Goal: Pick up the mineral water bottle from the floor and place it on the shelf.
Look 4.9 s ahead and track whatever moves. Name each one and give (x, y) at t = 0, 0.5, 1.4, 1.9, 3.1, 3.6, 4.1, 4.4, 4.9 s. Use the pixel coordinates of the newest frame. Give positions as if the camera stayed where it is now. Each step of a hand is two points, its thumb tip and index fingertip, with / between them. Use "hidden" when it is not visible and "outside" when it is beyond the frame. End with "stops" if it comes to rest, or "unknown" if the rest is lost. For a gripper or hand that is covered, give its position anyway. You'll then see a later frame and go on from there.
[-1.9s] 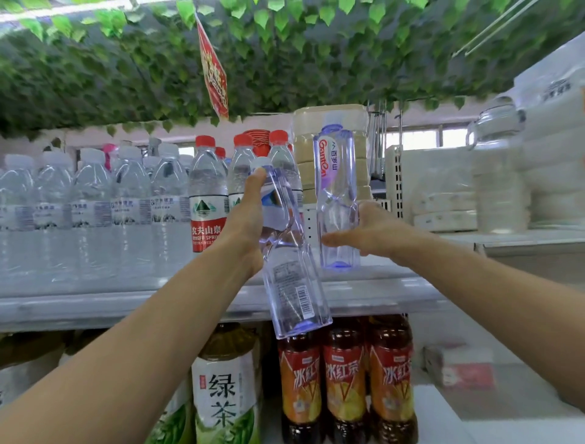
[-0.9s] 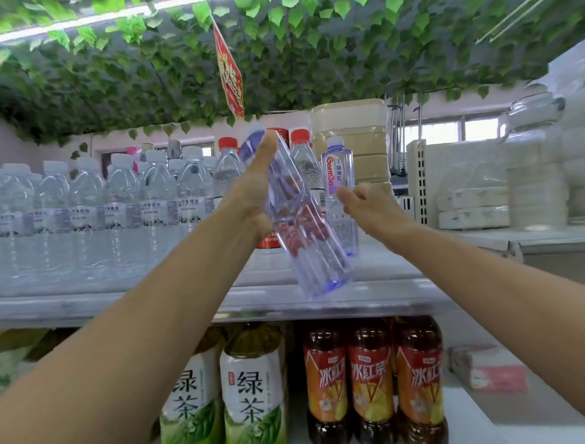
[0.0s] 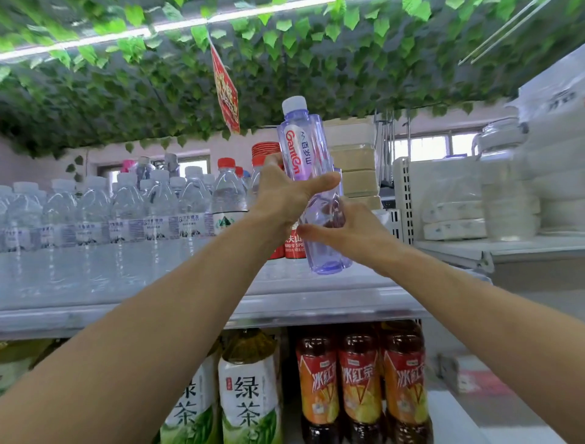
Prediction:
purple-tinted Ganten water bottle: (314, 190) (339, 210) (332, 213) (331, 212) hidden hidden hidden hidden hidden
left hand: (341, 178)/(301, 162) (310, 184)/(298, 148) (310, 211)/(301, 159) (310, 209)/(300, 159) outside outside outside outside outside
right hand: (296, 230)/(306, 219) (324, 241)/(341, 225) (317, 246)/(334, 229) (316, 248)/(328, 229) outside outside outside outside outside

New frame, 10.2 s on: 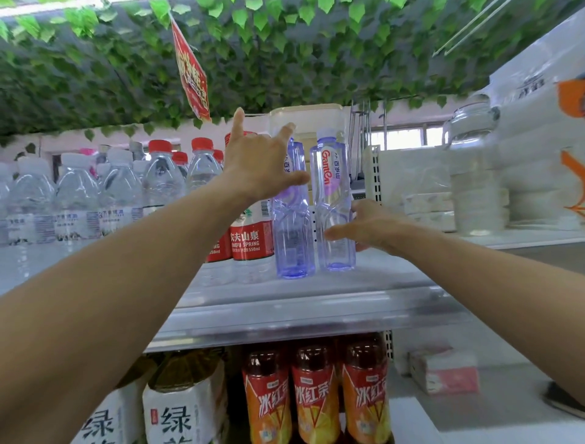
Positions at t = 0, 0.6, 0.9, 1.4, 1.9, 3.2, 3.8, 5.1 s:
purple-tinted Ganten water bottle: (333, 201) (327, 203) (324, 214) stops
purple-tinted Ganten water bottle: hidden hidden hidden outside outside outside outside (325, 245)
purple-tinted Ganten water bottle: hidden hidden hidden outside outside outside outside (241, 358)
left hand: (314, 172)/(288, 121) (313, 172)/(289, 120) (292, 192)/(279, 176) outside outside outside outside (210, 229)/(246, 267)
right hand: (322, 235)/(332, 216) (318, 235)/(336, 217) (337, 244)/(343, 225) outside outside outside outside (334, 93)/(292, 139)

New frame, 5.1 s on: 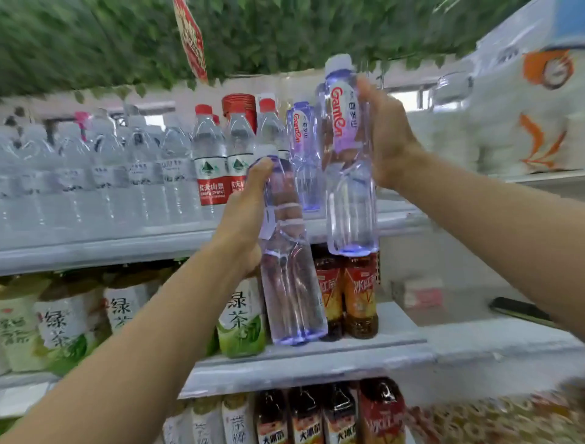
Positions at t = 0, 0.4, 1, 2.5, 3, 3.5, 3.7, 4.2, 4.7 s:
purple-tinted Ganten water bottle: (348, 160) (354, 124) (348, 147) (343, 140) (343, 140) (343, 140) (343, 140) hidden hidden
purple-tinted Ganten water bottle: (287, 247) (305, 198) (307, 203) (295, 179) (305, 153) (324, 132) (351, 136) (344, 151) (341, 154)
left hand: (276, 161)/(296, 185) (298, 120)/(313, 139) (297, 128)/(314, 146) (275, 105)/(294, 130) (319, 135)/(313, 128) (342, 110)/(328, 108) (313, 100)/(297, 84) (327, 118)/(309, 88) (325, 129)/(316, 91)
right hand: (350, 77)/(324, 106) (356, 60)/(336, 82) (325, 160)/(351, 139) (334, 139)/(333, 153) (306, 178)/(300, 172) (313, 152)/(327, 138) (336, 153)/(350, 144) (332, 182)/(347, 160) (333, 185)/(349, 167)

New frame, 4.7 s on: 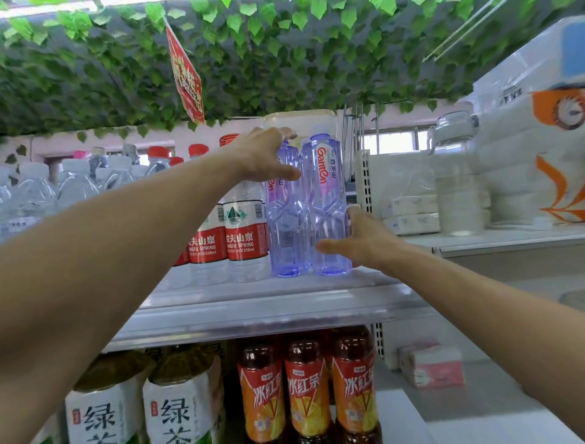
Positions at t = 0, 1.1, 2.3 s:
left hand: (304, 175)/(294, 131) (294, 176)/(289, 135) (262, 258)/(250, 189)

